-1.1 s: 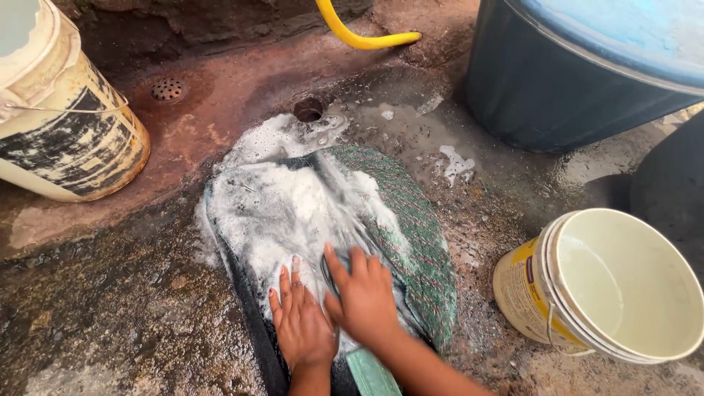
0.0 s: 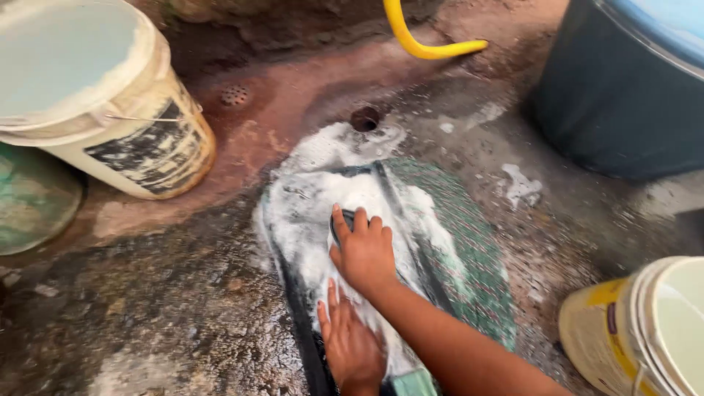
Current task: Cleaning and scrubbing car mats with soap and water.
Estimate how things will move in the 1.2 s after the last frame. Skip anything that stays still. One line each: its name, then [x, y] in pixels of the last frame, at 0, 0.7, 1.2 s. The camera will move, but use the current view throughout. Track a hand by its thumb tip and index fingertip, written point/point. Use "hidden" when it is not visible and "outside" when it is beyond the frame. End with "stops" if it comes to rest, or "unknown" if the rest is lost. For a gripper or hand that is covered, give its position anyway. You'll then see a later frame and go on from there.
dark scrub brush: [348, 228] [334, 247] [336, 274]
left hand: [377, 329]/[347, 303] [374, 328]/[330, 304] [375, 318]/[332, 289]
right hand: [333, 248]/[333, 208] [328, 273]/[318, 228] [325, 303]/[317, 256]

